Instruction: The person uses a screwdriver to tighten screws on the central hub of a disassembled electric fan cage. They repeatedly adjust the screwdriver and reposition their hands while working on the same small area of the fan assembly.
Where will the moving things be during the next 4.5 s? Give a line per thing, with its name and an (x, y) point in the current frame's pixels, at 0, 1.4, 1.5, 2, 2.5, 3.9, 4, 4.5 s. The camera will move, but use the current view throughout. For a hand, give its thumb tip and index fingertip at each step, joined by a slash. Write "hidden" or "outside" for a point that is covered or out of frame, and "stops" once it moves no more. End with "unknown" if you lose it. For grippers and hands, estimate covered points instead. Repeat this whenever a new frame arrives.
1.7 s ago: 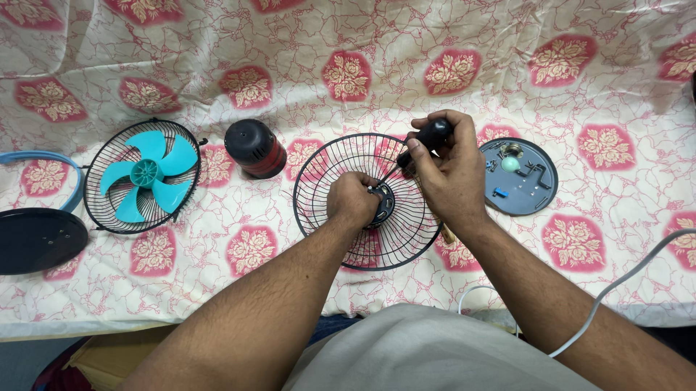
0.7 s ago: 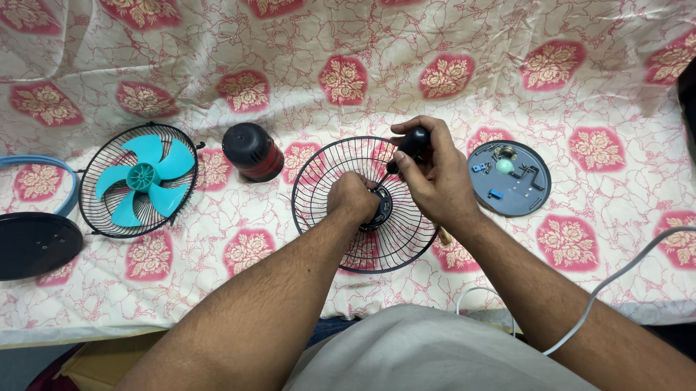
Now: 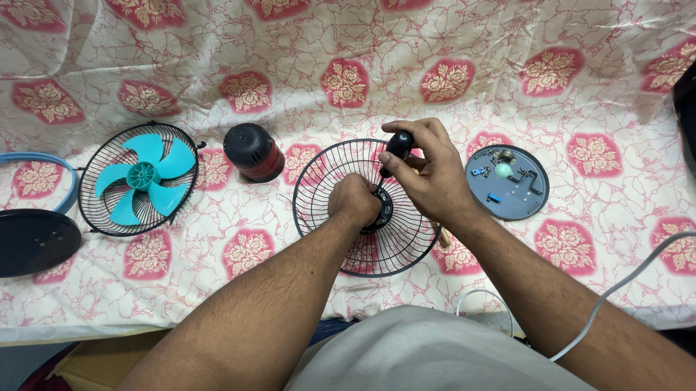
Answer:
black-handled screwdriver: (393, 157) (389, 151) (391, 150) (384, 156) (388, 152) (379, 151) stops
right hand: (384, 157)/(386, 126) (389, 140)/(387, 113) (394, 139)/(389, 110) (386, 150)/(375, 121) (394, 144)/(385, 112) (375, 142)/(371, 114) (381, 142)/(370, 113) (386, 140)/(372, 110)

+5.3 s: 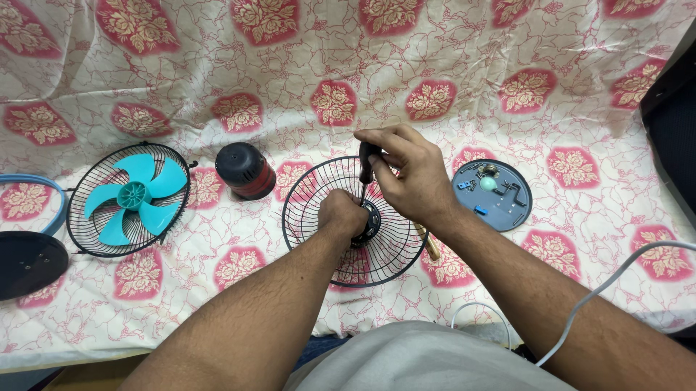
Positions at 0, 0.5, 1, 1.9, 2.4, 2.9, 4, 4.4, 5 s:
right hand: (375, 158)/(358, 133) (374, 156)/(369, 131) (364, 155)/(364, 131) (362, 158)/(356, 130) (374, 153)/(368, 122) (359, 163)/(355, 136) (361, 158)/(353, 136) (370, 157)/(357, 133) (359, 161)/(359, 140)

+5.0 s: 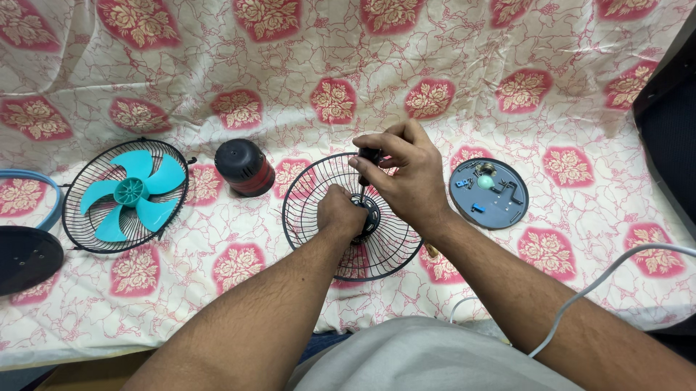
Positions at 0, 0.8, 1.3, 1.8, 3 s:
right hand: (356, 161)/(357, 140) (369, 152)/(365, 127) (370, 149)/(366, 127) (368, 156)/(371, 144) (368, 150)/(365, 123)

